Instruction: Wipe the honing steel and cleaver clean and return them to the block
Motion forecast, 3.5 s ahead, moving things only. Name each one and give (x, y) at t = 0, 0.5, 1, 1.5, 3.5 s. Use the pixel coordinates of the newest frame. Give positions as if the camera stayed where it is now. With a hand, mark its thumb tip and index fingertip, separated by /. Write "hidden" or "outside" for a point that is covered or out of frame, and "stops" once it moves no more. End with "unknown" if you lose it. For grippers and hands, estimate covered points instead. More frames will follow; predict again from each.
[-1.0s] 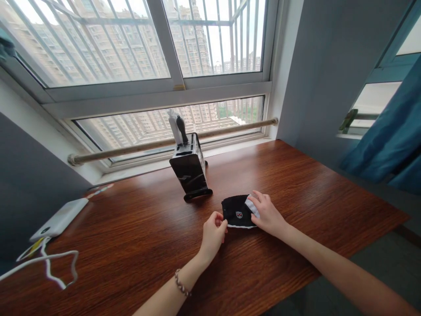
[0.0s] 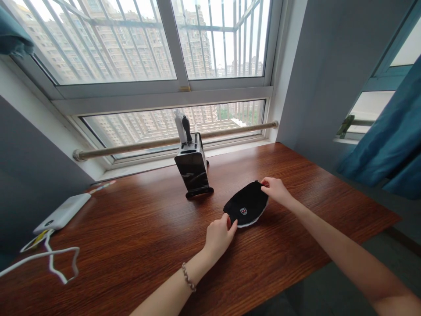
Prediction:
black and white cleaning cloth: (246, 205) (271, 185) (283, 216) (299, 206) (303, 204)
black knife block with utensils: (194, 167) (194, 167) (194, 167) (194, 167) (260, 150)
right hand: (263, 187)/(261, 187) (284, 195)/(277, 195) (280, 215)/(275, 200) (292, 204)/(289, 191) (276, 138)/(273, 139)

